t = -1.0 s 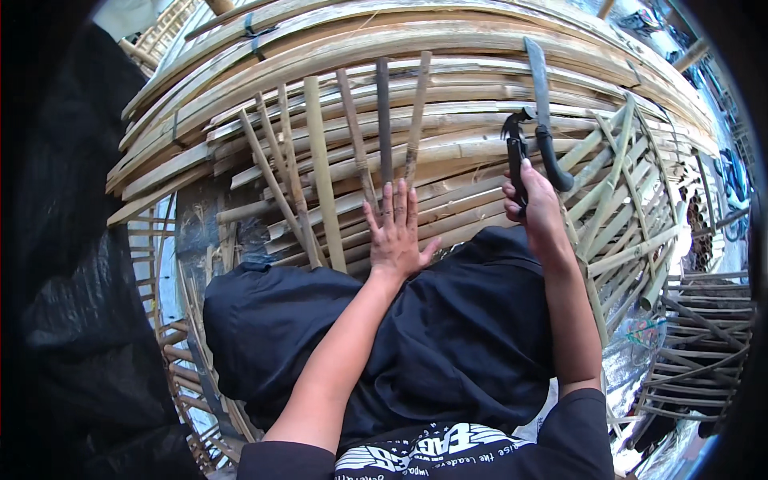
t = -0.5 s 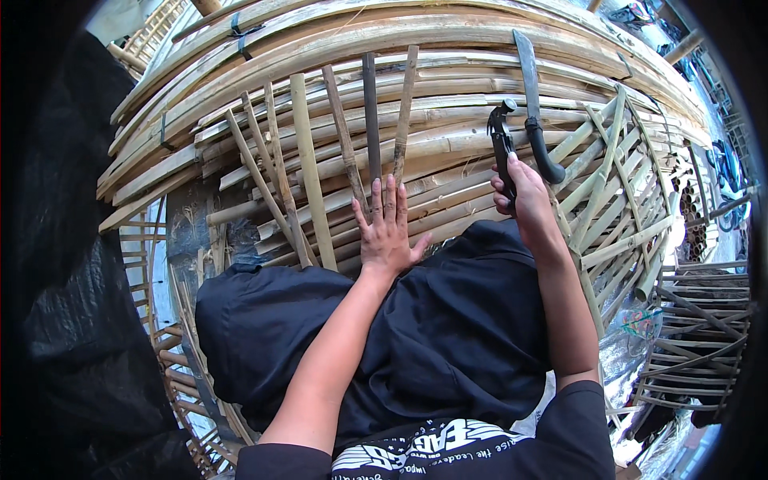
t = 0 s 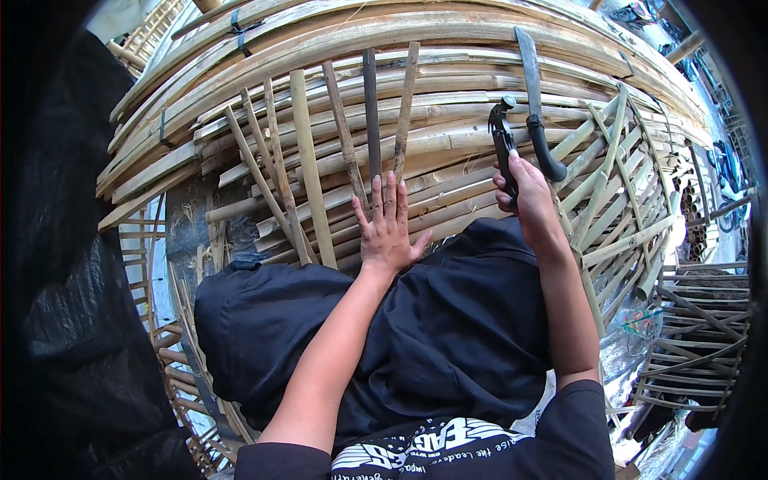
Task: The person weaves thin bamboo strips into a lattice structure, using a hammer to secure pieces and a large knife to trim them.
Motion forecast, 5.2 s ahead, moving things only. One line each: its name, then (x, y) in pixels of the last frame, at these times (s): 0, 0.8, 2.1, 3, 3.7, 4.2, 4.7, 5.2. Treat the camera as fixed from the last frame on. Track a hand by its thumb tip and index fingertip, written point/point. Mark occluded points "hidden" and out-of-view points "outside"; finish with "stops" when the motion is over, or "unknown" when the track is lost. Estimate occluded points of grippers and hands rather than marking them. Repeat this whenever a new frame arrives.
black claw hammer: (503, 139) (500, 140) (496, 141) (494, 142) (498, 134) (491, 106) stops
right hand: (514, 153)/(497, 166) (513, 153)/(497, 167) (511, 154)/(494, 167) (510, 155)/(495, 170) (501, 144)/(500, 157) (479, 127)/(493, 106) (484, 133)/(494, 109) (498, 130)/(495, 104)

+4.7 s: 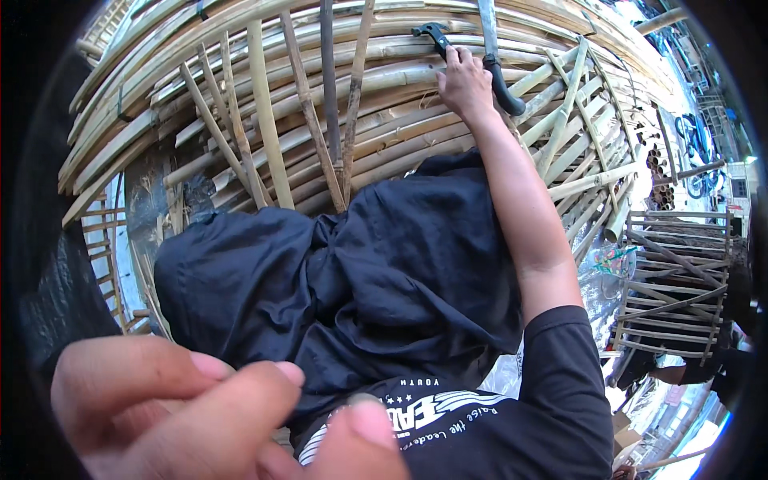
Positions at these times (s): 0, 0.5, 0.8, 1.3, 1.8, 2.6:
left hand: outside (367, 421)/outside (385, 381)/(425, 461) (360, 417)/outside (133, 311)/(113, 312) (228, 336)/(198, 332)
right hand: (440, 73)/(450, 51) (454, 71)/(450, 47) (456, 71)/(451, 46) (456, 69)/(450, 43) (462, 68)/(457, 44) (454, 72)/(461, 43)

